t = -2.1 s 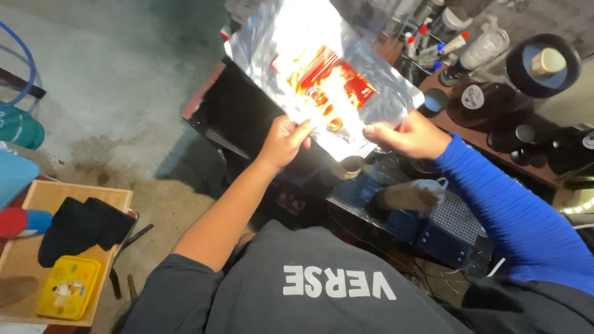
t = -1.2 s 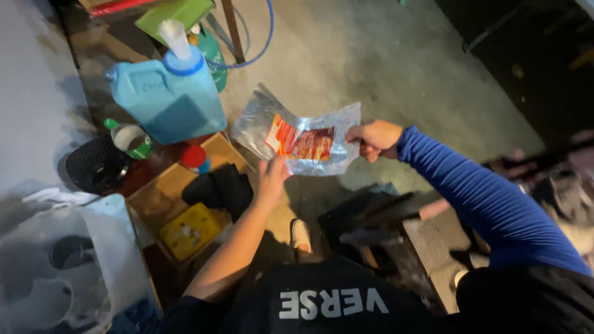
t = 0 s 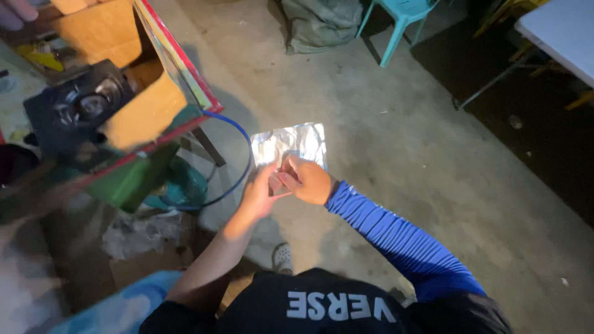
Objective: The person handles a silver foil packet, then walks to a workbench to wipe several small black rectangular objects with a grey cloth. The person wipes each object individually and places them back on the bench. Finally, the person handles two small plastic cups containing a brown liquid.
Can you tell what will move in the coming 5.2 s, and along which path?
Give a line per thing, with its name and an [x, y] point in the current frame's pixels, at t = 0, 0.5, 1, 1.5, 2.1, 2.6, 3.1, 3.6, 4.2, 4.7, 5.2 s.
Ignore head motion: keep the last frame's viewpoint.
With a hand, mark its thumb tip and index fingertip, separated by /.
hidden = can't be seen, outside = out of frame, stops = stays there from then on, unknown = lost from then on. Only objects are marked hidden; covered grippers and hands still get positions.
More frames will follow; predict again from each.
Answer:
silver foil packet: [290, 155] [318, 95] [313, 51] [322, 61] [353, 90] [387, 104] [322, 72] hidden hidden hidden hidden
grey-green woven sack: [320, 22] [320, 22] [320, 22] [320, 22] [320, 22] [316, 66] [317, 41] [310, 49] [300, 71] [300, 71] hidden
left hand: [272, 163]/[279, 160] [293, 99]/[307, 100] [286, 60]/[288, 54] [304, 62]/[306, 64] [321, 98]/[319, 96] [323, 91]/[320, 88] [319, 80]/[310, 78] [321, 69]/[319, 66] [317, 63]/[312, 53] [314, 96]/[302, 93] [289, 115]/[270, 111]
right hand: [281, 177]/[283, 172] [343, 94]/[338, 92] [333, 42]/[332, 42] [342, 47]/[334, 54] [368, 84]/[371, 86] [400, 95]/[403, 100] [330, 70]/[331, 72] [312, 73]/[313, 74] [307, 70]/[304, 71] [339, 93]/[336, 96] [315, 69]/[307, 60]

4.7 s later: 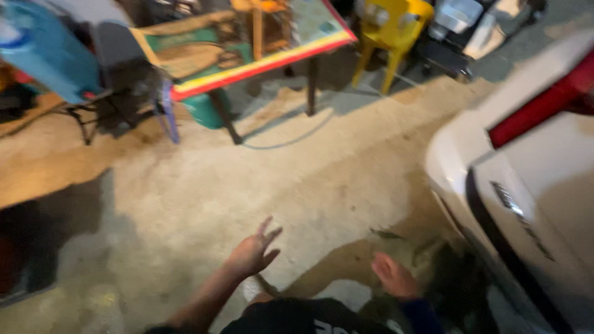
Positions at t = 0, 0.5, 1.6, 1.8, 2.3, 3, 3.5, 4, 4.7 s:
blue cloth: hidden hidden outside outside outside outside [144, 232] [6, 277] outside
dark grey cloth: hidden hidden hidden hidden hidden outside [11, 212] outside [116, 277]
left hand: [277, 254]/[279, 231] [141, 244]/[134, 216] [119, 272]/[134, 279] [31, 298]/[33, 307] outside [17, 255]/[12, 247] [55, 217]/[35, 213] outside [127, 257]/[157, 248]
right hand: [346, 286]/[346, 279] [256, 254]/[265, 233] outside outside outside [26, 222]/[49, 222] [162, 206]/[165, 211] [87, 250]/[79, 227] [154, 236]/[149, 237]

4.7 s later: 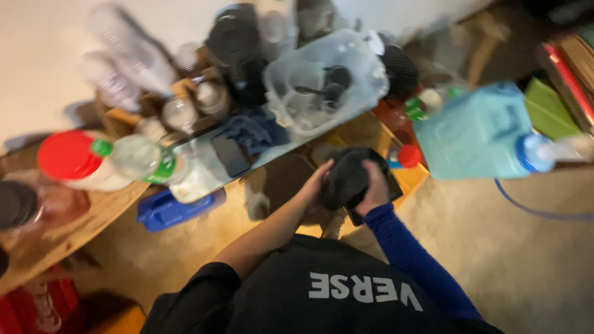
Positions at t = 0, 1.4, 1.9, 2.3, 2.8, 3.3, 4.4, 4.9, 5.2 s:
dark grey cloth: [347, 178] [452, 231] [457, 235] [469, 228] [440, 178] [475, 220] [384, 329] [418, 310] [472, 323]
black rectangular tray: [305, 73] [305, 73] [305, 73] [305, 73] [305, 73] [305, 73] [348, 223] [419, 234] [488, 271]
left hand: [329, 164]/[348, 171] [422, 195]/[457, 218] [428, 228]/[439, 241] [444, 200]/[468, 220] [436, 161]/[445, 162] [464, 237]/[464, 213] [345, 222]/[340, 217] [391, 231]/[396, 226] [442, 266]/[459, 256]
right hand: [368, 163]/[356, 160] [431, 244]/[442, 219] [462, 227]/[451, 224] [506, 237]/[516, 224] [461, 249]/[446, 206] [462, 224]/[444, 212] outside [419, 331]/[406, 319] [446, 318]/[465, 305]

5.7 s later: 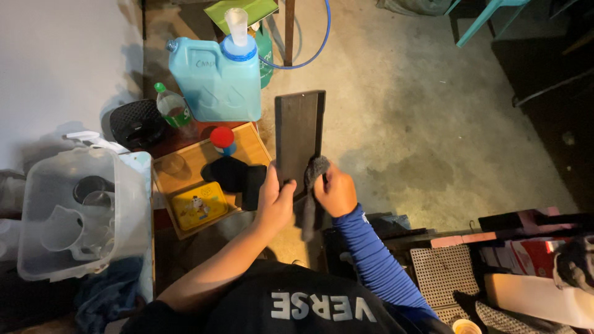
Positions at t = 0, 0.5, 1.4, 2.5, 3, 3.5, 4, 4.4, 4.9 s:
dark grey cloth: [314, 190] [328, 158] [330, 158] [303, 131] [295, 191] [286, 212] [317, 190] [293, 168] [306, 169]
black rectangular tray: [299, 141] [300, 181] [298, 176] [301, 162] [289, 131] [296, 142] [305, 148] [304, 144] [301, 156]
left hand: [293, 182]/[289, 163] [282, 206]/[286, 182] [280, 201]/[286, 182] [287, 193]/[289, 170] [277, 163]/[274, 154] [265, 170]/[272, 153] [280, 174]/[283, 156] [284, 172]/[282, 156] [293, 179]/[288, 161]
right hand: [319, 173]/[320, 166] [336, 147]/[339, 140] [347, 144]/[345, 143] [307, 148]/[300, 124] [302, 199]/[297, 180] [297, 197]/[283, 188] [343, 170]/[348, 154] [302, 184]/[290, 166] [315, 154]/[318, 127]

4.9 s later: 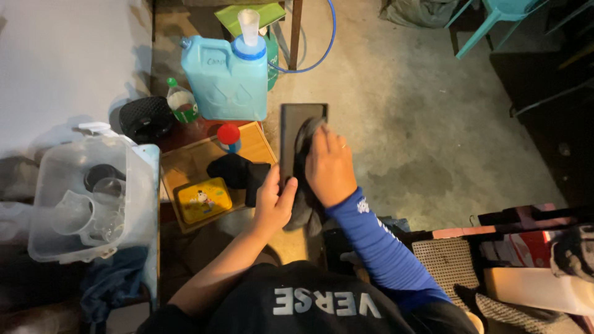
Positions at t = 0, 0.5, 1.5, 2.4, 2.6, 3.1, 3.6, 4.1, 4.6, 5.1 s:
dark grey cloth: [306, 167] [306, 182] [347, 183] [297, 156] [303, 154] [324, 189] [326, 171] [302, 197] [265, 247] [301, 191]
black rectangular tray: [302, 153] [313, 144] [273, 176] [294, 183] [304, 178] [296, 189] [295, 192] [286, 185] [225, 186] [184, 196]
left hand: [294, 177]/[289, 161] [297, 185]/[287, 164] [255, 160]/[253, 141] [314, 203]/[309, 183] [316, 197]/[307, 165] [311, 204]/[316, 181] [317, 209]/[313, 211] [305, 231]/[297, 196] [231, 216]/[230, 192] [206, 220]/[198, 203]
right hand: [314, 153]/[317, 127] [314, 181]/[313, 163] [362, 169]/[350, 167] [304, 152]/[301, 148] [324, 147]/[312, 143] [338, 168]/[326, 174] [331, 158]/[339, 164] [306, 179]/[300, 178] [267, 213]/[266, 212] [305, 181]/[304, 174]

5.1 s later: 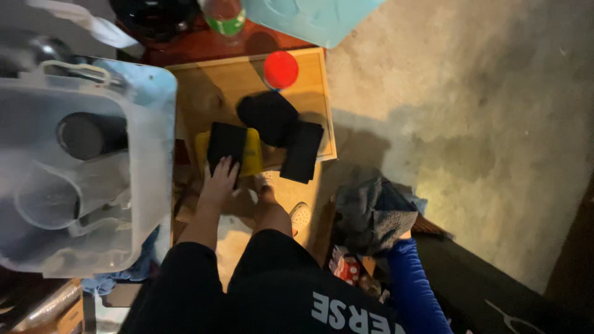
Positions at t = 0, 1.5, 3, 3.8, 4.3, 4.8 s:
dark grey cloth: [373, 215] outside [433, 314] [388, 320] outside outside
black rectangular tray: [226, 148] outside stops
black rectangular tray: [302, 152] [404, 267] [377, 311] [358, 274] [377, 241] [359, 246]
left hand: [243, 188]/[239, 162] [391, 297]/[421, 284] outside outside/[422, 296] [361, 267]/[387, 261] [342, 286]/[387, 269]
right hand: [384, 206]/[387, 193] outside [460, 292]/[461, 275] [373, 332]/[399, 293] outside outside

